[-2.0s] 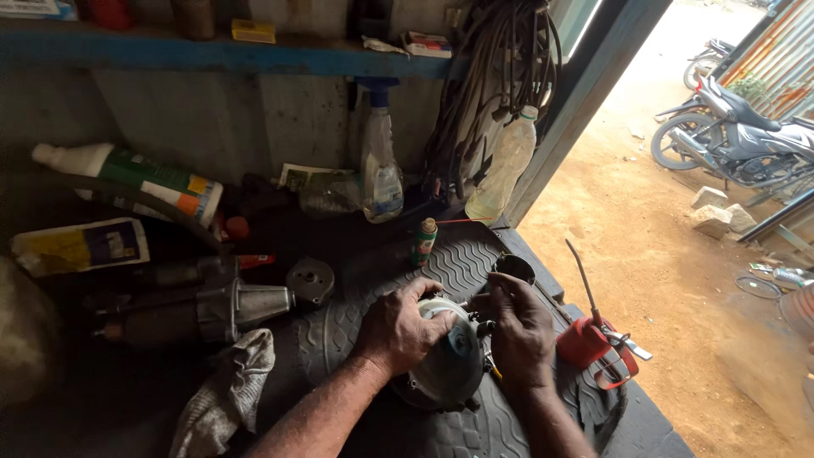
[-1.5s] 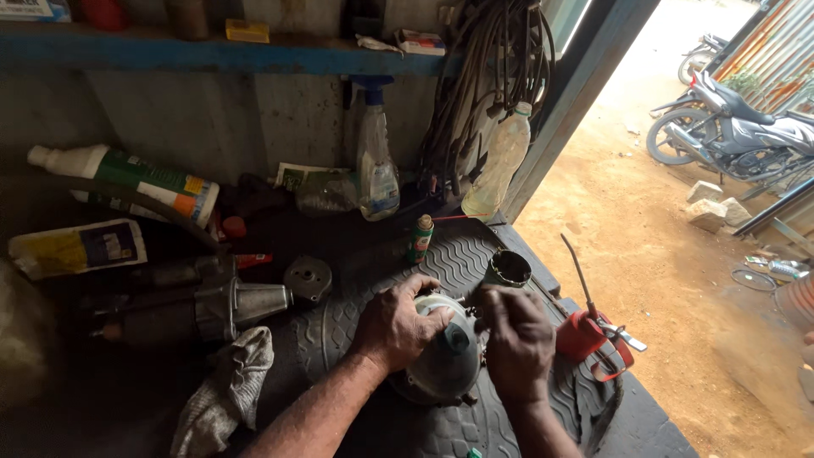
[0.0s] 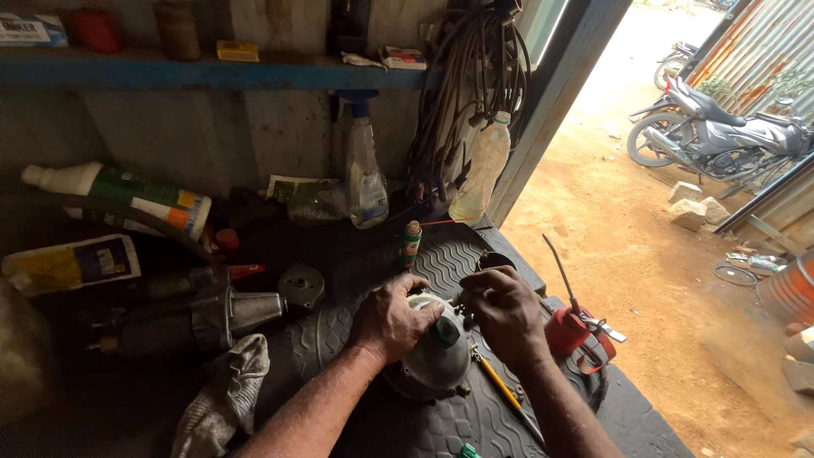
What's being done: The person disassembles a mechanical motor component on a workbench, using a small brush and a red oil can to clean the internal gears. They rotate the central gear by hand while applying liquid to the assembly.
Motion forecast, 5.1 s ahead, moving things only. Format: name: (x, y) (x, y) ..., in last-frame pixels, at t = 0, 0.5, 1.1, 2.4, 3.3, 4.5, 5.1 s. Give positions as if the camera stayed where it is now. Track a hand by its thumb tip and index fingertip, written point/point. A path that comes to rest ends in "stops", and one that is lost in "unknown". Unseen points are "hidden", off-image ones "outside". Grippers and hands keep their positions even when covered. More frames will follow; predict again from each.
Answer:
red oil can: (568, 332) (568, 332) (568, 332) (568, 332) (568, 332) (578, 347) (577, 349)
metal Allen key: (463, 295) (468, 303) (462, 299) hidden (485, 394) stops
right hand: (468, 294)/(463, 287) (508, 285)/(505, 276) (486, 290)/(480, 278) (464, 307)/(460, 300) (629, 338)/(628, 344) (589, 287)/(603, 314) (585, 292)/(600, 316)

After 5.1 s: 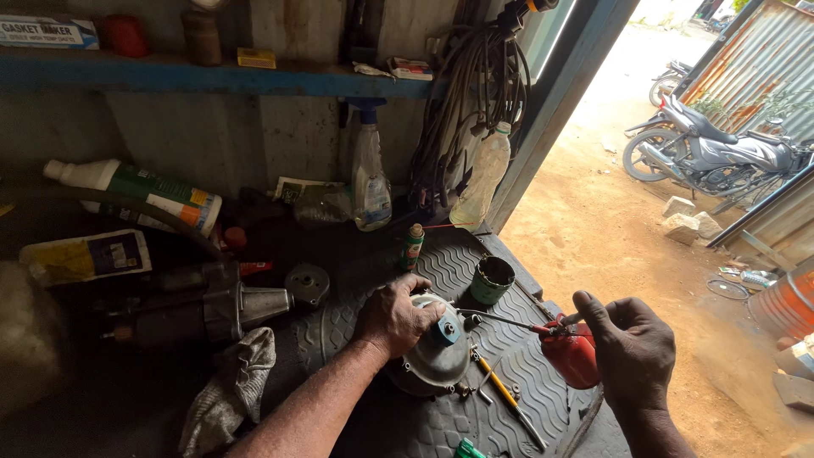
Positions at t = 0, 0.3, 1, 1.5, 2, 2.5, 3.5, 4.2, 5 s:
red oil can: (574, 354) (574, 345) (573, 347) (590, 371) (572, 369) stops
small metal screw: hidden hidden hidden hidden hidden hidden hidden outside (216, 445)
left hand: (442, 309)/(427, 284) (442, 308)/(427, 284) (443, 306)/(427, 285) (443, 310)/(428, 286) (443, 307)/(428, 285) (436, 309)/(420, 278) (226, 421)/(231, 406) outside (204, 452)/(200, 446)
right hand: (582, 298)/(596, 322) (577, 288)/(595, 307) (587, 295)/(600, 290) (651, 324)/(642, 344) (640, 375)/(630, 373) (536, 441)/(543, 429) (544, 438)/(549, 429) (547, 433)/(550, 425) (544, 433)/(548, 422)

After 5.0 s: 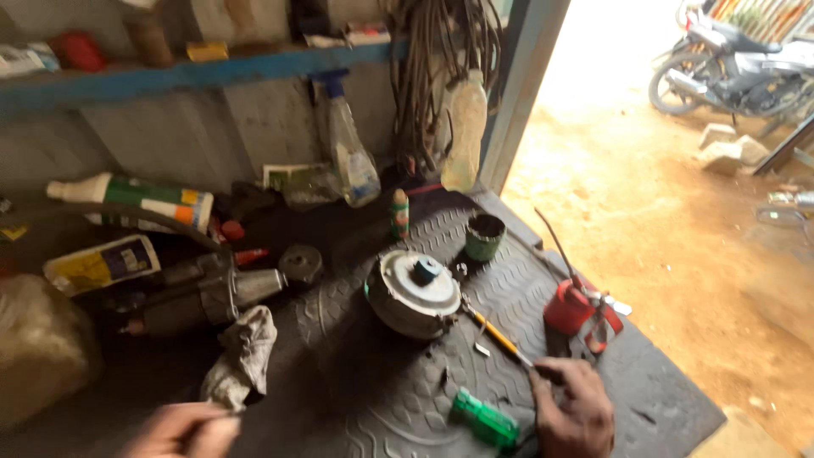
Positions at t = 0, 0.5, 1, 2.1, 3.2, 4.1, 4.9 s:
small metal screw: (234, 413) (474, 356) (495, 342) (439, 265) (435, 261) hidden hidden
left hand: (223, 420)/(219, 416) (463, 364)/(470, 373) (398, 273)/(380, 265) (413, 307)/(374, 269) (408, 314)/(372, 276) stops
right hand: (534, 372)/(538, 362) (479, 374)/(487, 355) (509, 348)/(504, 336) (446, 261)/(444, 255) (438, 264)/(446, 263) (438, 263)/(447, 264) (438, 269)/(447, 265)

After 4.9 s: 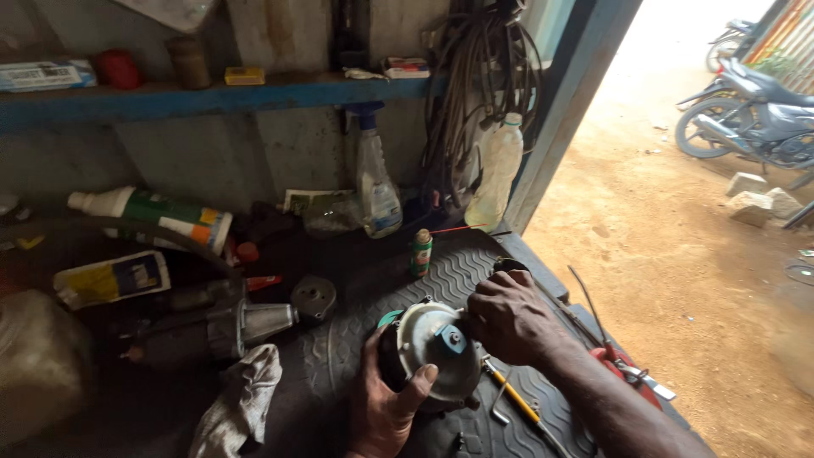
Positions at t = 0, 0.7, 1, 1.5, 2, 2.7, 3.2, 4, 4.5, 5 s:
metal Allen key: (497, 408) (497, 408) (497, 408) (497, 408) (497, 408) (497, 408) (501, 411) (493, 345) (489, 308) (488, 308)
right hand: (467, 322)/(478, 317) (475, 319)/(481, 314) (468, 317)/(480, 315) (476, 322)/(482, 316) (476, 320)/(481, 313) (469, 319)/(473, 315) (513, 388)/(502, 367) (518, 326)/(522, 315) (499, 304)/(491, 299) (500, 303)/(493, 295)

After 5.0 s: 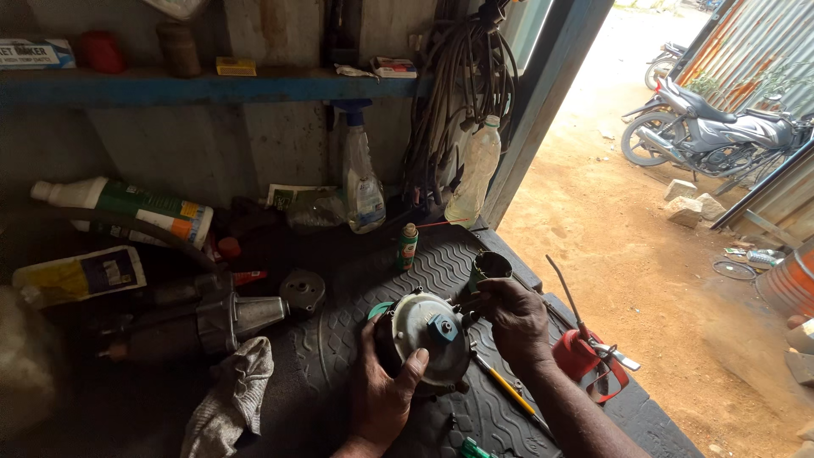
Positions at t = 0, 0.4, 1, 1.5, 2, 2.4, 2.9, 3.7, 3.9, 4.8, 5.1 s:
metal Allen key: (471, 299) (464, 303) (472, 307) (475, 308) (479, 310) (477, 309) (480, 313) stops
right hand: (483, 293)/(476, 286) (475, 297)/(463, 295) (487, 309)/(487, 297) (494, 300)/(495, 281) (489, 321)/(496, 303) (484, 297)/(498, 314) (487, 276)/(491, 295) (485, 333)/(497, 311) (495, 328)/(492, 312) (487, 311)/(516, 325) (495, 339)/(484, 308)

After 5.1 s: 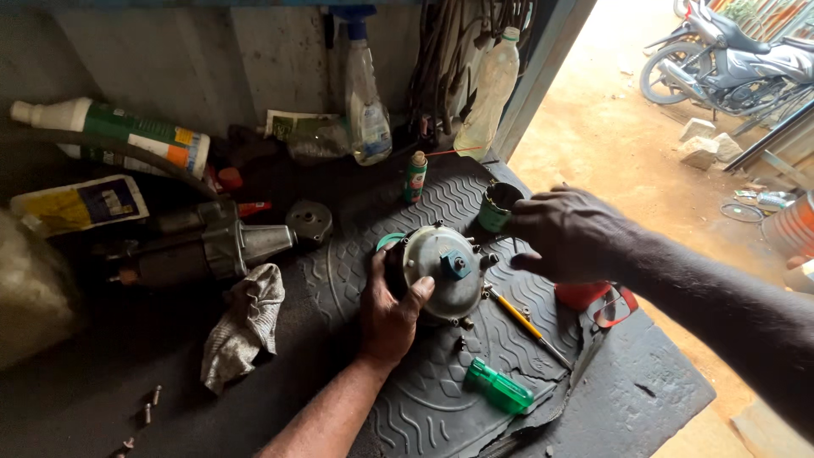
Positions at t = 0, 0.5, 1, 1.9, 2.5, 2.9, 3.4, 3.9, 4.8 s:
metal Allen key: (499, 239) (493, 241) (496, 242) (506, 250) (502, 250) (507, 245) (518, 282) (500, 285) (492, 262)
left hand: (427, 282)/(403, 242) (430, 281)/(407, 245) (427, 279)/(408, 243) (424, 271)/(401, 237) (444, 279)/(397, 232) (444, 277)/(396, 233) (429, 256)/(401, 223) (441, 271)/(408, 227) (437, 270)/(411, 225)
right hand: (510, 262)/(498, 232) (502, 216)/(503, 223) (514, 246)/(522, 235) (511, 257)/(512, 236) (504, 256)/(508, 239) (523, 237)/(524, 240) (527, 289)/(521, 283) (509, 293)/(507, 278) (499, 293)/(492, 284)

